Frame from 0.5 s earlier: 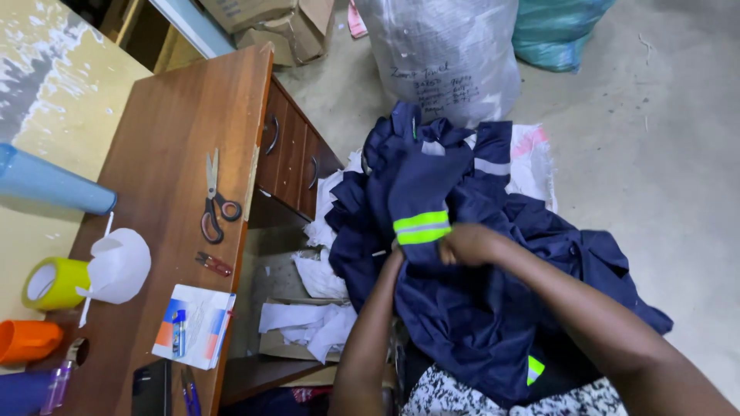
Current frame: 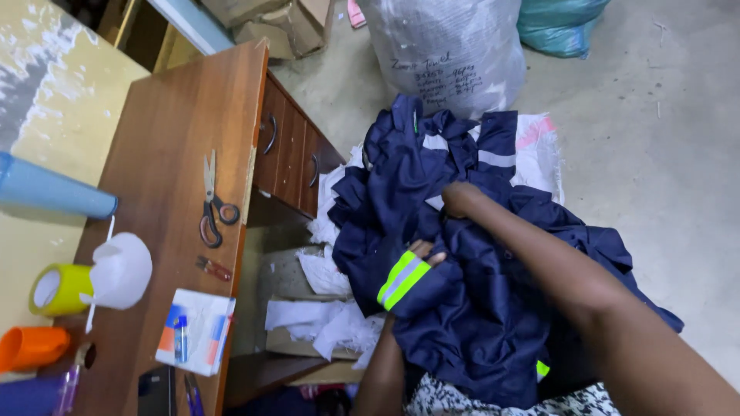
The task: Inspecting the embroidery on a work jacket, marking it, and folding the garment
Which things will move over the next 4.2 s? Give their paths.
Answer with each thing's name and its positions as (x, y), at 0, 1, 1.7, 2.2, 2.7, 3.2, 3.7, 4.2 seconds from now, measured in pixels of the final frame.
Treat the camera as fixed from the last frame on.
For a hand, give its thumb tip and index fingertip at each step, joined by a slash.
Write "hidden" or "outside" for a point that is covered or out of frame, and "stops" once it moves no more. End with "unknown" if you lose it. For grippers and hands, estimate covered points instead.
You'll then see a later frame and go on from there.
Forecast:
navy work jacket with neon reflective stripes: (486, 295) (495, 295) (478, 281) (482, 294) (469, 293) (486, 290) (568, 301) (557, 226)
left hand: (365, 343)/(366, 356) (444, 316)/(428, 307) (315, 337)/(326, 323) (431, 340)/(430, 330) (340, 281)/(319, 271) (439, 336)/(442, 311) (301, 344)/(319, 313) (346, 140)/(348, 142)
right hand: (449, 205)/(449, 203) (470, 200)/(433, 199) (465, 173)/(460, 171) (428, 219)/(421, 215) (468, 196)/(468, 195) (592, 352)/(604, 322) unknown

